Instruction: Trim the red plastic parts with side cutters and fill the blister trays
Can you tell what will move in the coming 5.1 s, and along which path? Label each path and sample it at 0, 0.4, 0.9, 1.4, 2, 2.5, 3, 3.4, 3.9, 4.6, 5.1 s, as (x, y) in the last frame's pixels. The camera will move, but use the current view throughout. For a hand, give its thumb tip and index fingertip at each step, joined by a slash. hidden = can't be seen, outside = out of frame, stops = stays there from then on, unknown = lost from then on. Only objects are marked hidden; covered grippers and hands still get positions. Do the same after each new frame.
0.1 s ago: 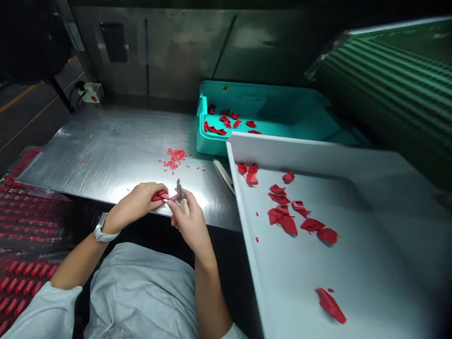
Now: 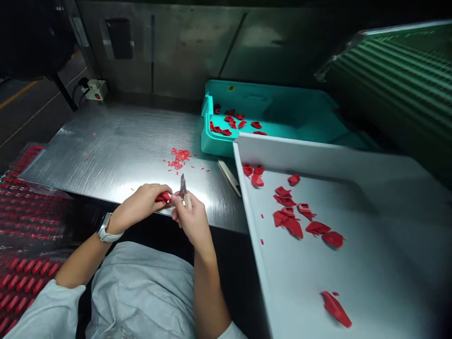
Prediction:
side cutters: (184, 192) (190, 189) (186, 197) (187, 199) (174, 210) (176, 214) (176, 216) (173, 218) (173, 221) (168, 219) (170, 222)
red plastic part: (166, 197) (171, 195) (168, 201) (157, 201) (153, 204) (156, 209) (155, 212) (153, 217) (152, 220) (152, 214) (153, 211)
red plastic part: (159, 199) (159, 194) (164, 195) (153, 186) stops
left hand: (167, 201)/(171, 200) (162, 197)/(170, 191) (169, 196)/(169, 191) (155, 207)/(160, 192) (151, 209)/(158, 195) (159, 215)/(162, 199) (162, 218)/(163, 202) (160, 222)/(161, 207) (162, 228)/(160, 210) (163, 224)/(157, 205) (158, 215)/(158, 203)
right hand: (170, 193)/(172, 196) (173, 190)/(175, 194) (171, 196)/(169, 195) (164, 200)/(168, 199) (175, 215)/(173, 198) (174, 217)/(176, 201) (174, 220)/(173, 203) (171, 222)/(172, 208) (174, 221)/(174, 216) (169, 221)/(162, 222) (169, 225)/(164, 222)

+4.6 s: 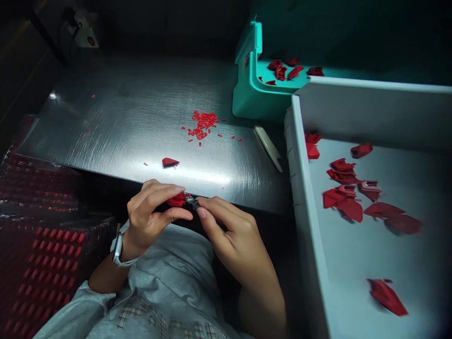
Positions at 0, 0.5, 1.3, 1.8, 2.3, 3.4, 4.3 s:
side cutters: (194, 202) (198, 207) (200, 218) (200, 211) (203, 221) (197, 215) (208, 203)
red plastic part: (177, 199) (176, 194) (177, 205) (183, 198) (187, 201) (191, 197) (132, 153)
left hand: (190, 210)/(184, 188) (185, 200)/(182, 185) (188, 187)/(187, 204) (194, 199)/(190, 197) (196, 201)/(185, 199) (195, 198)/(185, 196) (143, 154)/(141, 145)
right hand: (196, 205)/(185, 205) (197, 212)/(188, 206) (194, 219)/(188, 205) (201, 211)/(182, 218) (212, 210)/(179, 221) (208, 207)/(190, 228) (213, 189)/(192, 212)

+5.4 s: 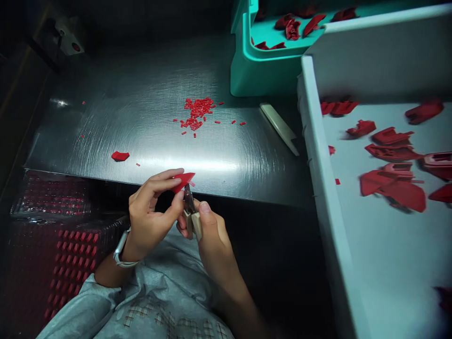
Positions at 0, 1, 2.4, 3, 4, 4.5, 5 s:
side cutters: (191, 209) (193, 211) (194, 213) (191, 210) (202, 206) (210, 221) (218, 235)
red plastic part: (182, 180) (179, 194) (178, 197) (176, 193) (98, 161) (99, 164) (99, 164)
left hand: (182, 193)/(182, 184) (179, 199)/(179, 181) (181, 203)/(185, 189) (180, 201)/(183, 185) (101, 163)/(97, 146) (340, 217)/(380, 223) (373, 190)/(386, 189)
right hand: (199, 195)/(179, 225) (197, 209)/(172, 211) (199, 205)/(196, 237) (197, 202)/(197, 234) (203, 195)/(189, 214) (221, 204)/(201, 226) (235, 231)/(204, 243)

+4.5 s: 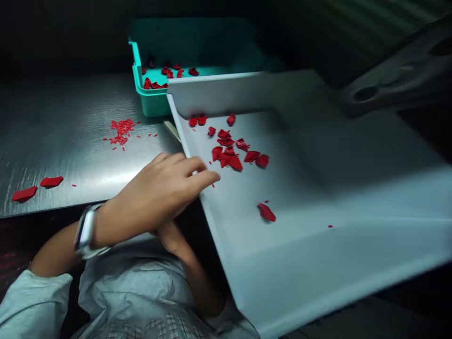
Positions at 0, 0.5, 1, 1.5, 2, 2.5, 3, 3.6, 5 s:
side cutters: (145, 213) (154, 223) (167, 212) (144, 176) (142, 174) (128, 192) (119, 206) (118, 212) (127, 199)
red plastic part: hidden hidden (147, 153) (125, 185) (117, 186) (100, 192) (89, 195) (94, 200) (103, 196)
red plastic part: hidden hidden (123, 155) (115, 186) (109, 174) stops
left hand: (189, 181)/(205, 179) (220, 164)/(226, 163) (147, 161)/(149, 157) (128, 190)/(127, 185) (117, 192)/(123, 176) (101, 196)/(117, 186) (98, 200)/(103, 190) (106, 208)/(106, 193) (106, 198)/(111, 192)
right hand: (148, 197)/(144, 222) (159, 213)/(149, 235) (156, 213)/(153, 222) (127, 182)/(130, 184) (122, 182)/(129, 185) (123, 195)/(114, 205) (121, 205)/(105, 214) (116, 209)/(109, 229) (124, 191)/(122, 216)

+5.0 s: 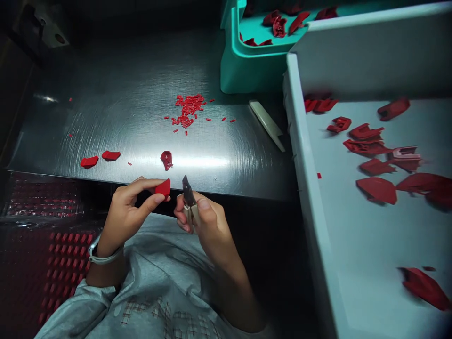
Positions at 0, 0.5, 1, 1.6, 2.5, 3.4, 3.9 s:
side cutters: (189, 200) (195, 193) (194, 199) (222, 192) (180, 208) (184, 209) (179, 206)
red plastic part: (163, 188) (113, 164) stops
red plastic part: (166, 159) (166, 159) (167, 158) (192, 196) (166, 191) (171, 196) (168, 192)
left hand: (165, 191)/(168, 184) (116, 168)/(115, 160) (166, 164)/(173, 150) (191, 212)/(191, 204) (171, 199)/(167, 185) (179, 203)/(171, 192) (174, 197)/(167, 186)
right hand: (192, 191)/(177, 214) (193, 191)/(184, 210) (190, 193)/(184, 213) (191, 198)/(190, 191) (184, 214)/(172, 208) (183, 212)/(164, 215) (182, 202)/(179, 226)

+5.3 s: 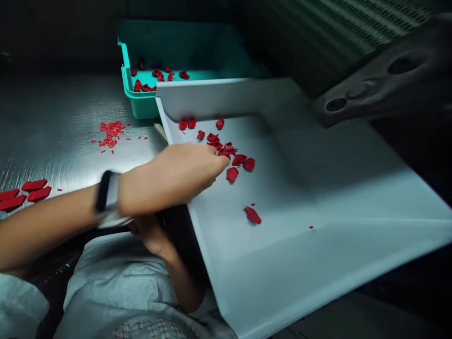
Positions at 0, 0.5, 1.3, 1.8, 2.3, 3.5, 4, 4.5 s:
side cutters: hidden (146, 213) (152, 213) (146, 208) (140, 179) (112, 215) (111, 218) (116, 220)
red plastic part: hidden hidden (206, 108) (159, 156) (121, 194) (92, 206) (95, 211) (101, 211)
red plastic part: hidden hidden (200, 117) (122, 163) (115, 169) stops
left hand: (211, 181)/(216, 188) (224, 148)/(241, 144) (200, 124)/(211, 120) (121, 165)/(124, 160) (111, 187)/(126, 182) (102, 207)/(97, 203) (103, 213)/(101, 209) (108, 215)/(103, 208)
right hand: (128, 202)/(131, 222) (152, 210)/(144, 224) (153, 206)/(147, 222) (145, 203)/(141, 217) (125, 186)/(129, 182) (112, 218)/(100, 221) (110, 220)/(96, 224) (114, 219)/(110, 236)

